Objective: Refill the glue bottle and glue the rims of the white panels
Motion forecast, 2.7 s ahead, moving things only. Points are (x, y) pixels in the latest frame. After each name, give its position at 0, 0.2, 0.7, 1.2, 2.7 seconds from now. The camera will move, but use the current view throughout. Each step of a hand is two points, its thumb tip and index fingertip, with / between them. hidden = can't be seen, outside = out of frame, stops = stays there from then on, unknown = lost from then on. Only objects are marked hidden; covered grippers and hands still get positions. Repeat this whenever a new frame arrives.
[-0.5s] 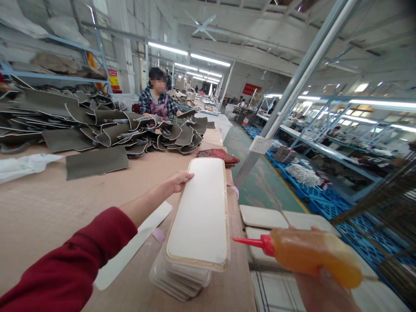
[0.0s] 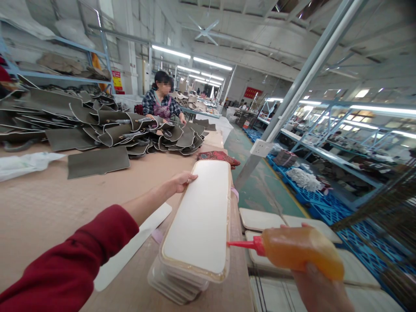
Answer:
amber glue bottle with red nozzle: (296, 249) (296, 252) (295, 257) (298, 254) (247, 223)
left hand: (201, 178)/(198, 177) (198, 178)/(198, 178) (195, 178)/(196, 178) (194, 177)/(194, 177) (210, 185)/(211, 182)
right hand: (305, 254)/(308, 229) (306, 258)/(306, 229) (309, 266)/(308, 233) (319, 255)/(300, 234) (260, 227)/(264, 208)

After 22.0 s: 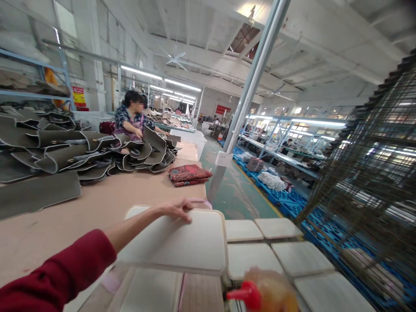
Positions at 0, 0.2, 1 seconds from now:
white rounded panel: (177, 240) (169, 250) (169, 279)
left hand: (191, 224)/(187, 219) (186, 233)/(184, 227) (187, 250)/(189, 245)

